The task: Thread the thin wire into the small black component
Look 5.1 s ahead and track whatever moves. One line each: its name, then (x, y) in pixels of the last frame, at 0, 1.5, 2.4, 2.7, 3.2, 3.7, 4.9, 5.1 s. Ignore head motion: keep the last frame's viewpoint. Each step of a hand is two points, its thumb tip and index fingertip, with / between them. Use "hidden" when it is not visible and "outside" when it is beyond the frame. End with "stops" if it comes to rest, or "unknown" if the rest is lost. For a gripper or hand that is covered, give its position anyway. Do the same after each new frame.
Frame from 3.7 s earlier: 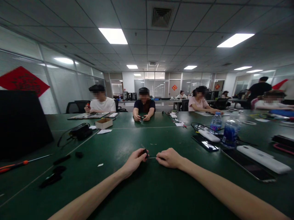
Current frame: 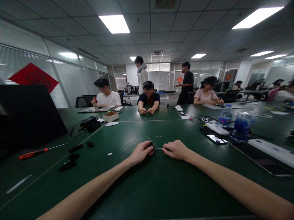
left hand: (154, 147)/(155, 148) (153, 148)/(155, 146) (151, 142)/(153, 142) (152, 143)/(154, 143) (153, 145)/(154, 140) (153, 145)/(155, 143) (151, 146)/(150, 144) (151, 145)/(150, 144)

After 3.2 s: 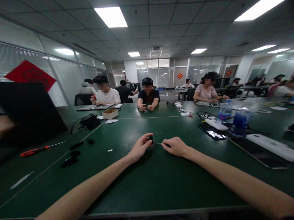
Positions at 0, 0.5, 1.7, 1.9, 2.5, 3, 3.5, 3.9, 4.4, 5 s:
left hand: (152, 141)/(154, 136) (152, 141)/(154, 139) (150, 142)/(150, 140) (150, 141)/(150, 140) (148, 137)/(152, 139) (150, 139)/(153, 139) (147, 137)/(152, 142) (149, 137)/(151, 143) (151, 139)/(151, 142) (149, 137)/(150, 144)

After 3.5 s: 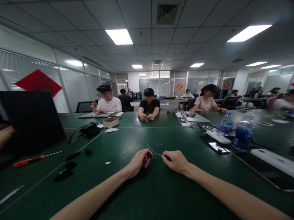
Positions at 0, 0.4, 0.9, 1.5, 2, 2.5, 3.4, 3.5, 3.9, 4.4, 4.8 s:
left hand: (148, 149)/(152, 155) (149, 150)/(152, 156) (151, 152)/(152, 155) (150, 150)/(150, 158) (150, 150)/(152, 157) (152, 152)/(154, 155) (153, 157)/(154, 154) (152, 158)/(154, 154) (152, 155)/(154, 154) (152, 153)/(154, 153) (152, 152)/(154, 152)

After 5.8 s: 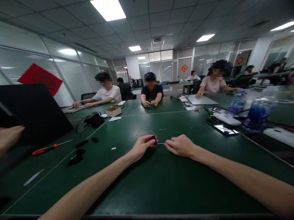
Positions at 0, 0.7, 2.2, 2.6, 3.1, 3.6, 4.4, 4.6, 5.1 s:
left hand: (155, 141)/(158, 139) (154, 139)/(156, 137) (155, 140)/(157, 139) (152, 137)/(155, 133) (151, 135)/(155, 137) (153, 137)/(156, 138) (152, 136)/(155, 137) stops
right hand: (167, 146)/(170, 146) (166, 145)/(167, 147) (165, 140)/(165, 143) (166, 144)/(167, 145) (166, 144)/(167, 145) (166, 144)/(167, 145) (167, 145)/(164, 142) (166, 146)/(163, 140) (167, 146)/(162, 141)

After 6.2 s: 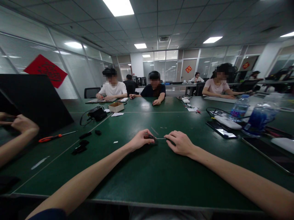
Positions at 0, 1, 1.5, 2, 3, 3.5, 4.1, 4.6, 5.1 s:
small black component: (151, 137) (151, 138) (152, 138) (151, 136) (152, 134) (153, 133) (155, 137) (155, 134) (156, 134)
left hand: (155, 141)/(153, 137) (155, 140)/(154, 137) (156, 142)/(155, 138) (156, 140)/(155, 137) (156, 136)/(157, 134) (153, 134)/(156, 129) (156, 139)/(159, 138) (157, 134)/(159, 136) (157, 136)/(159, 136)
right hand: (169, 142)/(165, 138) (168, 143)/(165, 140) (169, 144)/(166, 141) (169, 145)/(165, 141) (168, 141)/(165, 137) (167, 142)/(164, 138) (166, 145)/(168, 144) stops

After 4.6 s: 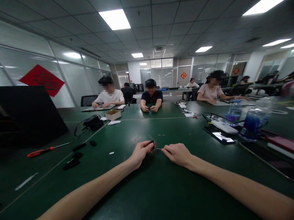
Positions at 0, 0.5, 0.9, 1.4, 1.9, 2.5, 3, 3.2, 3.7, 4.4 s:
small black component: (153, 144) (153, 144) (154, 145) (153, 146) (152, 147) (150, 149) (149, 148) (147, 147) (148, 150) (148, 152)
thin metal tool with black handle: (163, 149) (163, 151) (163, 150) (163, 151) (162, 152) (160, 153) (160, 152) (159, 152) (159, 152) (161, 155)
left hand: (154, 144)/(157, 146) (155, 146)/(157, 146) (155, 145)/(157, 146) (155, 146)/(155, 148) (153, 145)/(152, 149) (152, 143)/(152, 151) (152, 144)/(150, 153) (153, 145)/(151, 152) (149, 141)/(148, 156) (151, 144)/(148, 156)
right hand: (164, 151)/(167, 153) (165, 152)/(168, 153) (165, 152)/(168, 153) (165, 152)/(168, 153) (164, 153)/(166, 153) (163, 155)/(165, 155) (163, 154)/(165, 153) (162, 154)/(164, 153) (162, 155)/(162, 154) (163, 159)/(158, 157)

